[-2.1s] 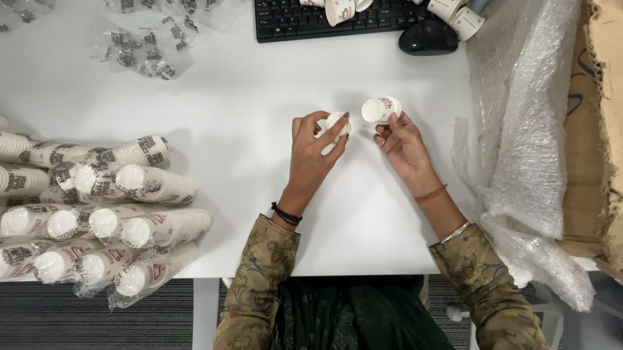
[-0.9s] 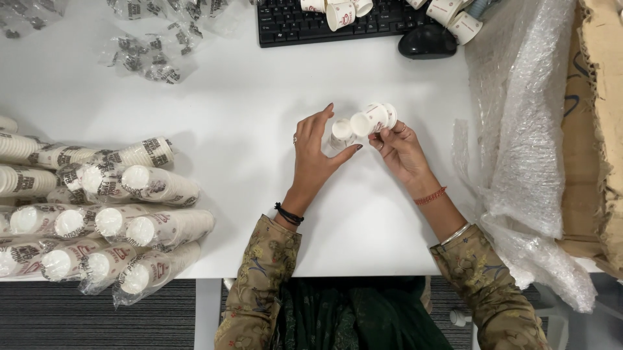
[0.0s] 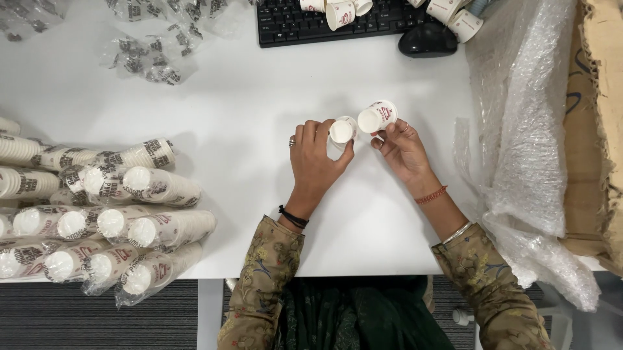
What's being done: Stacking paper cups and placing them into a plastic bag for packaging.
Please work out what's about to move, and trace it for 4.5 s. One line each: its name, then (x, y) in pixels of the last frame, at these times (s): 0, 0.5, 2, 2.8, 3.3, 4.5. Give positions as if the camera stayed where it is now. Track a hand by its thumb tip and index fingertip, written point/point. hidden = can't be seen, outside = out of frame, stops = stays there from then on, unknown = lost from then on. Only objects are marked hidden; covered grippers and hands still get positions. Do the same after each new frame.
nested white paper cups: (377, 117) (372, 131) (356, 130) hidden hidden hidden
handful of white paper cups: (443, 9) (443, 9) (443, 9) outside (387, 34) (388, 123)
left hand: (348, 141)/(333, 125) (364, 152)/(353, 125) (350, 151)/(338, 126) (357, 162)/(313, 101) (361, 148)/(312, 100) (352, 143)/(351, 124)
right hand: (390, 123)/(385, 124) (381, 142)/(376, 131) (356, 146)/(352, 110) (411, 9)/outside (372, 64)/(391, 31) (395, 119)/(399, 111)

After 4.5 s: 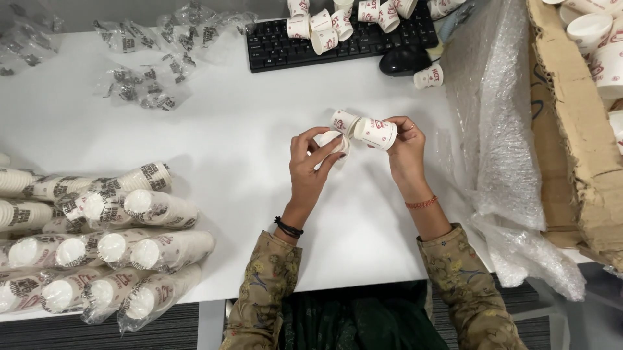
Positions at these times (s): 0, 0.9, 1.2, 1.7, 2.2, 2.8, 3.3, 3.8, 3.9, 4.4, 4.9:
stack of paper cups: (334, 146) (343, 143) (342, 145) (340, 148) (337, 148) (340, 159) stops
handful of white paper cups: (375, 133) (370, 128) (357, 147) (367, 131) (374, 118) (359, 133) hidden hidden hidden hidden hidden
white paper cups with red print: (344, 122) (361, 95) (361, 95) (361, 95) (361, 95) (361, 95) (361, 95) (352, 116) (337, 136) (387, 109) (354, 140)
left hand: (343, 154)/(340, 137) (347, 159)/(343, 138) (350, 164)/(342, 136) (334, 146)/(320, 124) (338, 158)/(332, 132) (346, 178)/(342, 141) (348, 178)/(337, 135) (325, 143)/(324, 123) (330, 147)/(325, 122) (334, 152)/(328, 125) (355, 179)/(343, 128)
right hand: (381, 129)/(385, 122) (372, 132)/(377, 122) (358, 142)/(360, 135) (367, 132)/(366, 117) (386, 127)/(379, 99) (361, 143)/(371, 132) (367, 123)/(368, 112) (355, 133)/(369, 105) (345, 149)/(354, 122) (383, 124)/(398, 96) (356, 156)/(353, 126)

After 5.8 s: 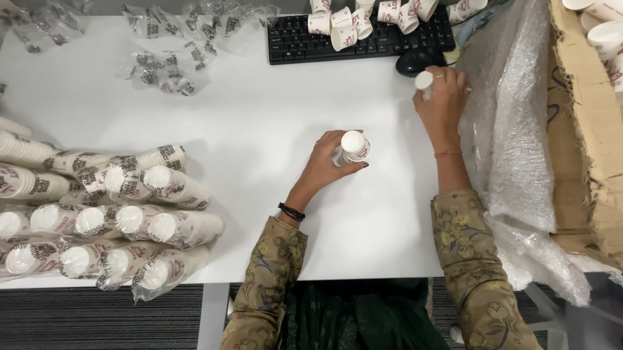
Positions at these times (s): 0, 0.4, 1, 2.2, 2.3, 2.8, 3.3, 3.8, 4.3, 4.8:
stack of paper cups: (353, 148) (356, 151) (359, 151) (340, 130) (342, 133) (341, 131) (340, 130) (341, 132) (336, 127) (337, 126)
white paper cup with red print: (425, 84) (360, 140) hidden hidden hidden hidden hidden hidden hidden hidden
white paper cup with red print: (344, 38) (344, 38) (344, 38) (344, 38) (344, 38) (344, 38) (352, 81) (351, 125) hidden hidden
white paper cup with red print: (408, 19) (408, 19) (408, 19) (408, 19) (408, 19) (408, 19) (408, 19) (408, 19) (408, 19) (385, 49)
nested white paper cups: (425, 8) (425, 8) (425, 8) (425, 8) (425, 8) (425, 8) (425, 8) (425, 8) (419, 7) (399, 31)
white paper cup with red print: hidden hidden hidden (368, 81) (362, 101) hidden hidden hidden hidden hidden
left hand: (365, 169)/(361, 135) (369, 170)/(361, 139) (358, 175)/(356, 132) (347, 157)/(338, 129) stops
right hand: (422, 91)/(428, 69) (365, 153)/(359, 136) (372, 106)/(372, 101) (369, 92)/(367, 71) (362, 109)/(355, 87) (348, 62)/(353, 38) (344, 85)/(342, 69) (353, 139)/(357, 125) (412, 11)/outside (383, 54)/(391, 31)

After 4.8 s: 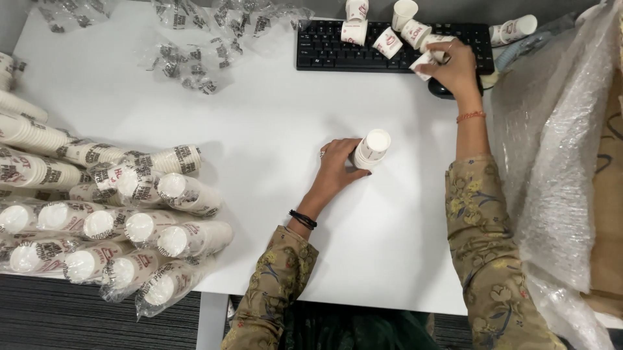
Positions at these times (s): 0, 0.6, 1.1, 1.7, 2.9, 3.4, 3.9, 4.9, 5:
stack of paper cups: (372, 150) (387, 170) (387, 170) (387, 170) (387, 170) (387, 170) (387, 170) (371, 163) (370, 164)
white paper cup with red print: (424, 65) (453, 196) (453, 196) (453, 196) (453, 196) (453, 196) (453, 196) (464, 171) (464, 170)
nested white paper cups: (439, 46) (418, 101) (414, 125) (416, 135) (386, 143) (432, 129) (389, 125) hidden hidden
left hand: (369, 176)/(366, 144) (354, 147)/(327, 110) (380, 169)/(360, 125) (369, 160)/(352, 136) (370, 165)/(355, 137) (363, 159)/(352, 133) (378, 169)/(361, 131) (364, 166)/(359, 128) (360, 165)/(357, 126)
right hand: (418, 68)/(430, 45) (428, 106)/(444, 97) (406, 144)/(425, 122) (401, 147)/(413, 120) (382, 157)/(386, 148) (415, 146)/(423, 110) (379, 143)/(390, 111) (408, 171)/(401, 151) (409, 174)/(407, 149)

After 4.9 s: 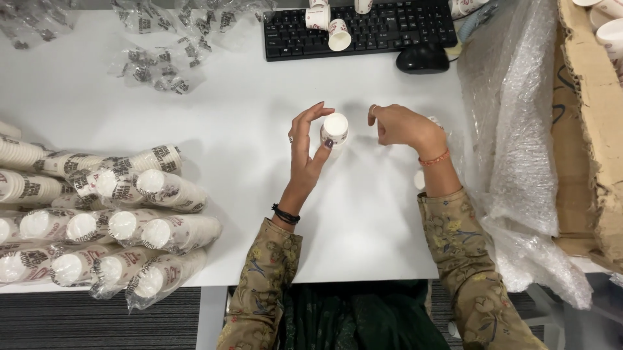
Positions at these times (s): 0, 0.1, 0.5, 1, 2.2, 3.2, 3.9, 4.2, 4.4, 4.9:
stack of paper cups: (333, 134) (332, 135) (332, 131) (332, 131) (332, 131) (330, 132) (322, 127) (323, 122) stops
white paper cup with red print: (422, 180) (422, 180) (422, 180) (422, 180) (422, 180) (345, 108) hidden hidden hidden hidden
white paper cup with red print: (425, 133) (427, 133) (432, 131) (398, 80) hidden hidden hidden hidden hidden hidden
white paper cup with red print: (339, 35) (339, 35) (339, 35) (339, 35) (339, 35) (339, 35) (331, 28) (329, 32) (322, 80) hidden
left hand: (333, 142)/(324, 106) (329, 141)/(322, 104) (300, 144)/(287, 107) outside/(56, 292) (119, 325)/(65, 139) (344, 147)/(316, 114) (332, 147)/(318, 122) stops
right hand: (382, 146)/(374, 128) (382, 148)/(379, 125) (423, 129)/(438, 106) (385, 89)/(401, 70) (394, 148)/(405, 124) (334, 126)/(347, 98) (322, 37)/(336, 12) (328, 47)/(333, 24) (334, 98)/(337, 72) (321, 44)/(324, 35)

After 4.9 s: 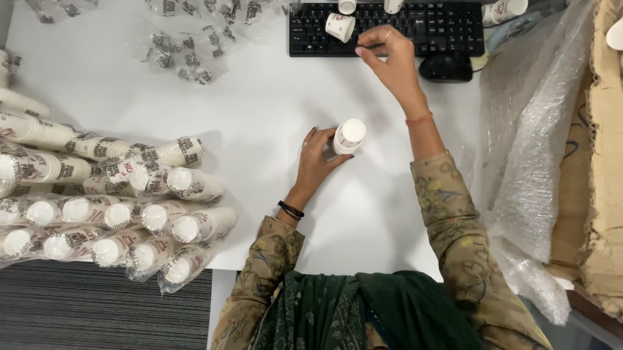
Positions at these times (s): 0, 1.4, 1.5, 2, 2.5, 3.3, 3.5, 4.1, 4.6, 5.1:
stack of paper cups: (348, 138) (363, 214) stops
white paper cups with red print: (340, 26) (394, 103) (408, 98) (358, 131) hidden hidden hidden hidden hidden hidden
clear printed plastic bag: (181, 56) (181, 56) (181, 56) (181, 56) (181, 56) (281, 74) (285, 119) (376, 220) (311, 197) (352, 213)
left hand: (351, 155)/(339, 132) (368, 144)/(346, 113) (364, 145)/(345, 116) (306, 135)/(302, 109) (228, 88)/(215, 76) (301, 140)/(287, 130) (309, 153)/(301, 138) (343, 174)/(345, 172) (347, 163)/(339, 163) (345, 168)/(344, 160)
right hand: (354, 53)/(359, 43) (384, 129)/(396, 92) (396, 121)/(415, 80) (353, 149)/(354, 115) (368, 129)/(383, 98) (347, 133)/(336, 136) (344, 145)/(342, 144) (362, 170)/(361, 167) (362, 183)/(369, 169) (383, 157)/(393, 151)

